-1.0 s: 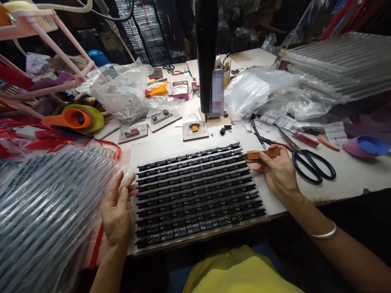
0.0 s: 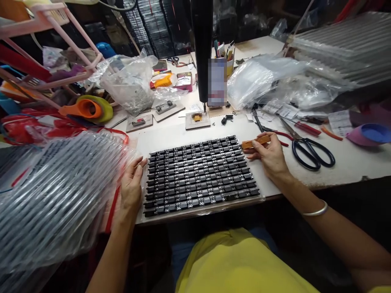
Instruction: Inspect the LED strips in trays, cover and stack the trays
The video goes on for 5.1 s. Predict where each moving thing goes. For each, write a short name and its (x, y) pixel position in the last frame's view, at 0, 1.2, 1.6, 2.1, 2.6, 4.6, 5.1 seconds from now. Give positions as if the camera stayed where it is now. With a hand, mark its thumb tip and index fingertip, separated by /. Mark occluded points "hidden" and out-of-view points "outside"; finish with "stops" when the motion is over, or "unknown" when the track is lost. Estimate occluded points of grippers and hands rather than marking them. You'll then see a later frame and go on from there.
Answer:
clear tray of black LED strips: (199, 176) (196, 167) stops
orange utility knife: (255, 143) (268, 157) (270, 157) (270, 156) (269, 157) hidden hidden
small black LED module: (231, 195) (231, 195) (225, 182) (226, 201) (227, 206) hidden hidden
left hand: (144, 165)/(143, 157) (178, 202)/(169, 179) (224, 189)/(227, 182) (230, 206)/(228, 202) (230, 211)/(230, 205) (148, 257)/(154, 258) outside
right hand: (251, 141)/(261, 137) (261, 156)/(273, 139) (264, 157)/(277, 139) stops

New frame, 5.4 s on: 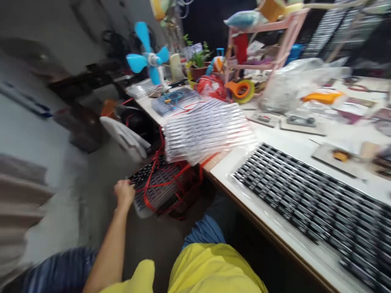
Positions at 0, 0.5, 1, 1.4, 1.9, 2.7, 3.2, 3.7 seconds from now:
clear ribbed plastic lid: (208, 130) (208, 130) (208, 130) (208, 130) (208, 130) (208, 130) (208, 130) (236, 113)
small black LED module: hidden (281, 235) (323, 238) (324, 243) (324, 243) hidden hidden hidden
left hand: (133, 175)/(128, 174) (281, 230)/(318, 238) (346, 255)/(364, 260) (273, 204)/(294, 196) (297, 248)/(324, 239) (241, 173)/(241, 162) (239, 168)/(238, 160) (223, 114)/(232, 118)

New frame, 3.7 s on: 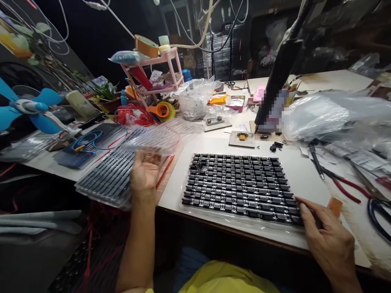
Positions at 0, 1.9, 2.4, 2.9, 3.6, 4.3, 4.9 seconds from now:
clear ribbed plastic lid: (160, 137) (170, 139) stops
left hand: (138, 149)/(151, 148) (201, 166)/(203, 165) (199, 166)/(203, 166) (196, 166)/(201, 164) (194, 168)/(196, 164) (192, 164)/(200, 159) (186, 170)/(199, 162)

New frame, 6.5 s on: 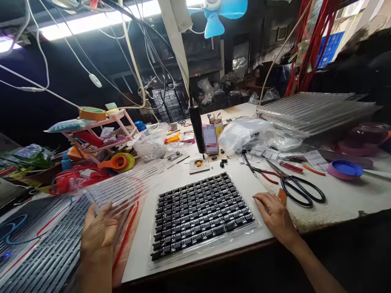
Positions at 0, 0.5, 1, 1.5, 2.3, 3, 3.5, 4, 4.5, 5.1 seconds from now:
clear tray of black LED strips: (199, 213) (199, 213) (199, 213) (199, 213) (200, 210) (207, 238) (249, 252) (289, 269) outside outside
orange utility knife: (282, 198) (282, 198) (282, 198) (282, 198) (282, 198) (282, 198) (282, 198) (282, 198) (282, 198) (271, 185)
clear ribbed plastic lid: (127, 185) (163, 208) (201, 215) (200, 210) (205, 206) (207, 233) (235, 249) (274, 265) outside outside
left hand: (115, 203)/(100, 196) (100, 271)/(94, 248) (129, 260)/(132, 240) (154, 227)/(153, 217) (159, 222)/(160, 208) (156, 240)/(157, 226) unknown
right hand: (257, 200)/(253, 199) (248, 199)/(241, 186) (240, 201)/(238, 186) (241, 194)/(238, 190) (239, 192)/(230, 186) (252, 221)/(242, 209) (330, 291)/(311, 271) outside/(383, 287) outside outside

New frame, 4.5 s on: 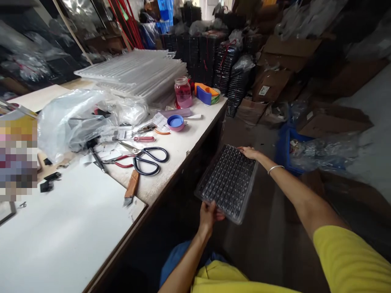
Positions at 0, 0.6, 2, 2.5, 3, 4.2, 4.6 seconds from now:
orange utility knife: (131, 187) (124, 181) (98, 196) stops
left hand: (216, 198)/(217, 203) (141, 185)/(135, 179) unknown
right hand: (237, 153)/(237, 150) (249, 159)/(252, 156) unknown

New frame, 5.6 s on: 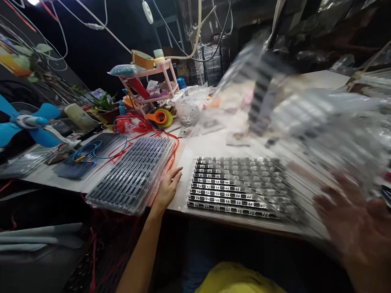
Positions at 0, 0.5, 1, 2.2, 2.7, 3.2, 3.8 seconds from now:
clear ribbed plastic lid: (287, 146) (323, 163) (377, 187) outside outside (287, 181) (240, 182)
left hand: (181, 172)/(183, 167) (196, 160)/(203, 162) (209, 158)/(207, 155) (196, 151)/(196, 148) (196, 156)/(196, 147) (188, 154)/(193, 155) (193, 174)/(194, 165)

